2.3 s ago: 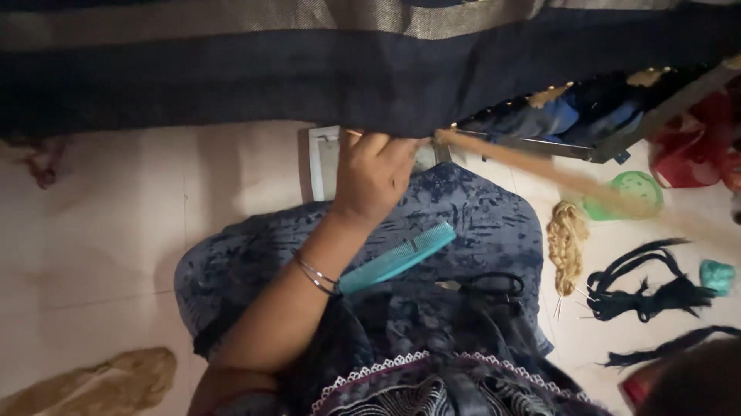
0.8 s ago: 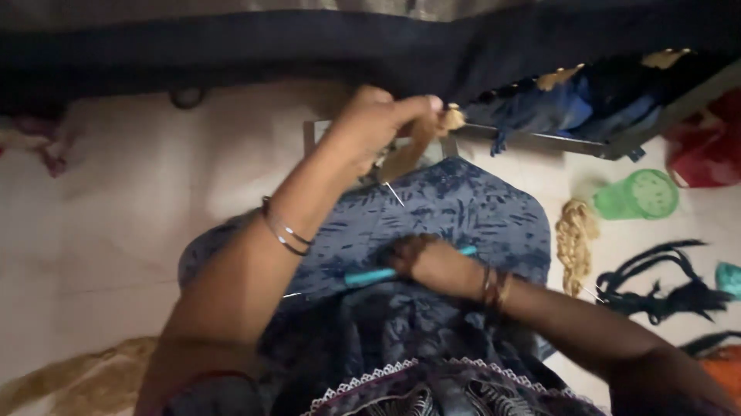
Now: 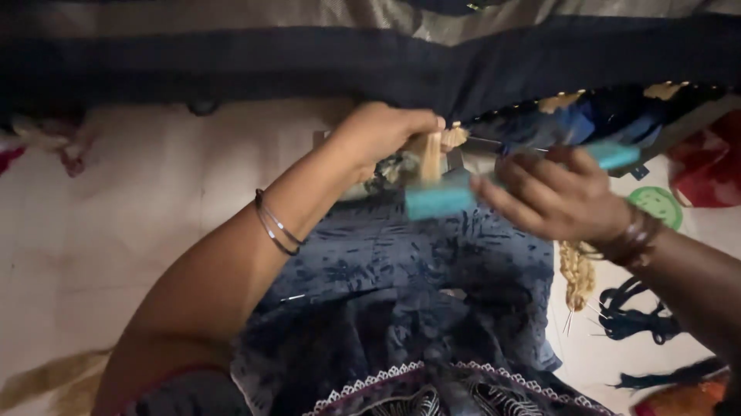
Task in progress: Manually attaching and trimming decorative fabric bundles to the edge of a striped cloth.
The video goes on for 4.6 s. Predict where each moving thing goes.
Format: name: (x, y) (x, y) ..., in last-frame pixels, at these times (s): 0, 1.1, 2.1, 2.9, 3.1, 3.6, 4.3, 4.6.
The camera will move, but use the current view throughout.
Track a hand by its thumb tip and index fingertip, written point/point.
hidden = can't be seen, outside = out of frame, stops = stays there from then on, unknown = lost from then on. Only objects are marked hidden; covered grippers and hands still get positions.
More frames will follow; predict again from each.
teal plastic comb: (515, 183) (502, 141) (500, 173) (416, 284) stops
golden thread bundle with needle: (430, 159) (410, 180) (427, 155) (428, 193) (438, 178) (431, 182) (421, 189) (413, 196)
left hand: (437, 123)/(434, 137) (430, 120)/(433, 133) (431, 125)/(434, 139) (429, 155)/(418, 153) (436, 156)/(436, 175) (441, 155)/(434, 159) (431, 159)/(431, 161) (424, 159)/(421, 162)
right hand: (486, 182)/(468, 166) (474, 148)/(468, 127) (480, 176)/(462, 161) (447, 160)/(443, 172) (430, 180)/(443, 169) (447, 158)/(431, 163) (551, 39)/(553, 28) outside

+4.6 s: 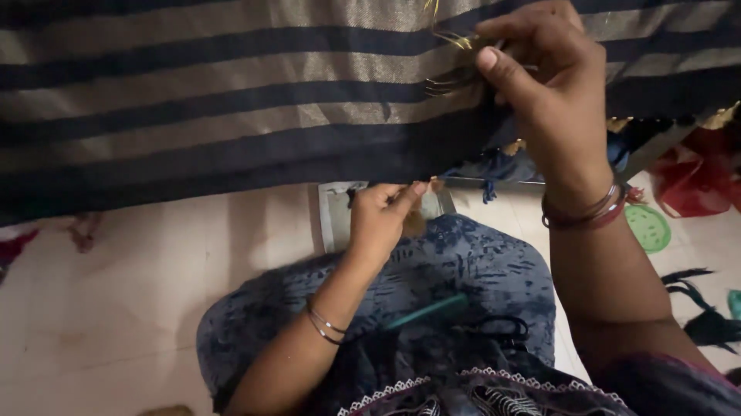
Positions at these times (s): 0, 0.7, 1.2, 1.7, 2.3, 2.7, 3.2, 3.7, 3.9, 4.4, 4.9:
golden thread bundle with needle: (416, 218) (420, 214) (407, 220) (406, 214) (410, 216) (403, 221) (393, 186) (404, 214) (403, 219) (385, 181) (397, 182)
thin gold tying thread: (452, 35) (425, 210) (423, 217) (420, 225) (440, 187) (436, 182) (430, 176) (425, 170) hidden hidden hidden
left hand: (421, 185)/(419, 187) (421, 185)/(428, 199) (406, 178)/(414, 187) (409, 172)/(420, 184) (419, 182)/(414, 195) (417, 190)/(415, 197) (392, 168)/(393, 161) (405, 174)/(409, 170) (412, 179)/(411, 175) (394, 175)/(392, 174) (404, 175)/(407, 166)
right hand: (481, 53)/(484, 36) (438, 224)/(435, 215) (542, 217)/(540, 221) (441, 245)/(428, 196) (466, 220)/(453, 190) (432, 186)/(425, 174) (399, 152)/(400, 144) (449, 174)/(442, 169) (436, 180)/(418, 172) (394, 156)/(389, 147) (414, 152)/(415, 131)

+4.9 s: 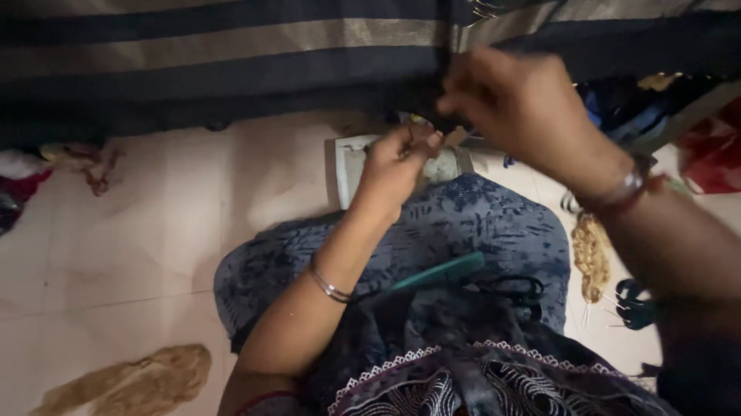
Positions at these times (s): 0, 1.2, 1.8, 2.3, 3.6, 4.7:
golden thread bundle with needle: (419, 150) (446, 186) (435, 171) (436, 171) (426, 170) (426, 170)
thin gold tying thread: hidden (439, 141) (436, 137) (430, 136) (421, 133) hidden
left hand: (427, 143)/(431, 132) (440, 146)/(432, 140) (428, 146)/(421, 141) (396, 105)/(401, 127) (412, 139)/(407, 139) (424, 142)/(421, 142)
right hand: (443, 116)/(447, 91) (455, 130)/(454, 132) (448, 135)/(446, 140) (445, 136)/(444, 140) (432, 140)/(438, 141) (435, 152)/(428, 133)

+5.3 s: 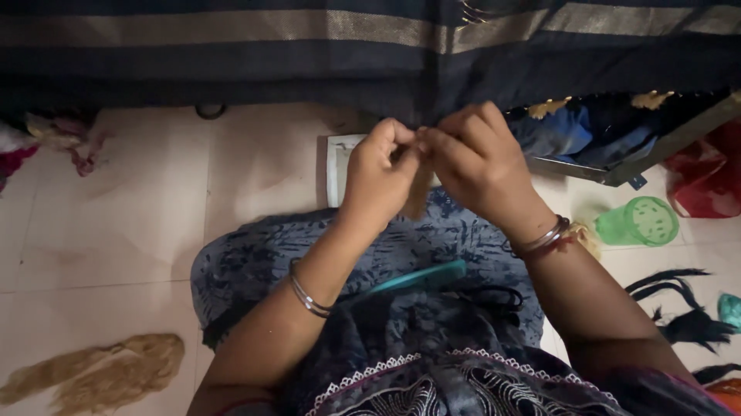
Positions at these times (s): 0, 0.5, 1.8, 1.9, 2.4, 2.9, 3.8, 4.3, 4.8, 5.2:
thin gold tying thread: hidden (436, 143) (433, 139) (434, 137) (441, 133) (449, 140) (426, 112) (439, 137) (451, 145) (449, 147)
left hand: (424, 145)/(423, 146) (433, 151)/(431, 150) (407, 129)/(403, 134) (413, 136)/(405, 140) (429, 133)/(434, 120) (424, 136)/(411, 136) (421, 143)/(415, 143) (425, 150)/(416, 142) (436, 152)/(431, 146) (426, 148)/(421, 144)
right hand: (432, 148)/(425, 133) (446, 150)/(449, 140) (476, 157)/(447, 146) (475, 150)/(455, 136) (466, 146)/(468, 138) (477, 150)/(478, 147) (437, 141)/(444, 115) (447, 145)/(450, 130) (495, 142)/(507, 131) (467, 148)/(475, 145)

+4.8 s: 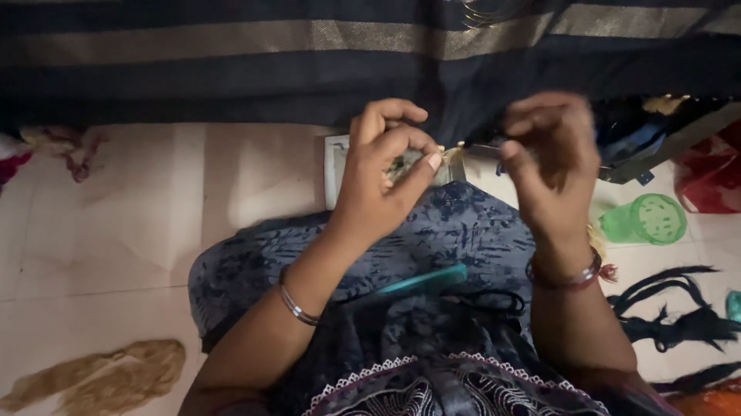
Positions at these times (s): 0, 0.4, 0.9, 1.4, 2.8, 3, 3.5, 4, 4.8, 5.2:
black-handled scissors: (486, 302) (486, 302) (486, 302) (482, 310) (550, 198) (541, 180) (505, 146) (516, 240) (488, 284) (488, 284)
golden thread bundle with needle: (424, 182) (424, 182) (427, 181) (410, 176) (395, 157) (405, 157) (400, 159) (438, 172) (464, 198) (424, 180)
thin gold tying thread: (452, 151) (450, 153) (450, 175) hidden hidden hidden hidden hidden hidden hidden
left hand: (437, 159)/(431, 153) (426, 155)/(421, 151) (434, 169)/(429, 167) (401, 135)/(399, 137) (412, 114)/(409, 131) (409, 128)/(419, 124) (411, 137)/(422, 141) (398, 161)/(404, 162) (367, 152)/(379, 158) (341, 154)/(351, 156)
right hand: (497, 149)/(509, 137) (469, 153)/(476, 151) (455, 175)/(456, 170) (502, 345)/(474, 312) (558, 253)/(573, 239) (547, 230)/(571, 199) (507, 205)/(537, 156) (541, 276)/(555, 253) (495, 222)/(489, 204) (495, 184)/(494, 177)

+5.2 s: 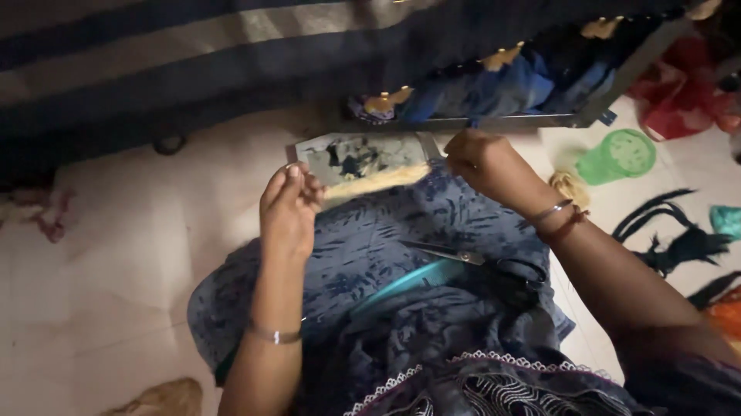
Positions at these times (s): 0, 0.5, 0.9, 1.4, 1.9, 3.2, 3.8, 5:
golden thread bundle with needle: (373, 181) (379, 173) (441, 158) (446, 171) (350, 202) (177, 315) stops
dark navy thread bundle with needle: hidden hidden hidden hidden hidden (374, 259) (440, 163) (377, 193)
left hand: (294, 168)/(306, 168) (383, 184)/(394, 158) (402, 212)/(386, 144) (349, 192)/(342, 162) (387, 111)/(395, 121) (317, 276)/(315, 274) (374, 189)/(365, 187) (384, 146)/(403, 171)
right hand: (452, 167)/(450, 161) (416, 156)/(411, 149) (445, 152)/(452, 139) (619, 73)/(613, 74) (405, 184)/(407, 175) (386, 275)/(369, 261) (549, 93)/(539, 105) (397, 158)/(405, 152)

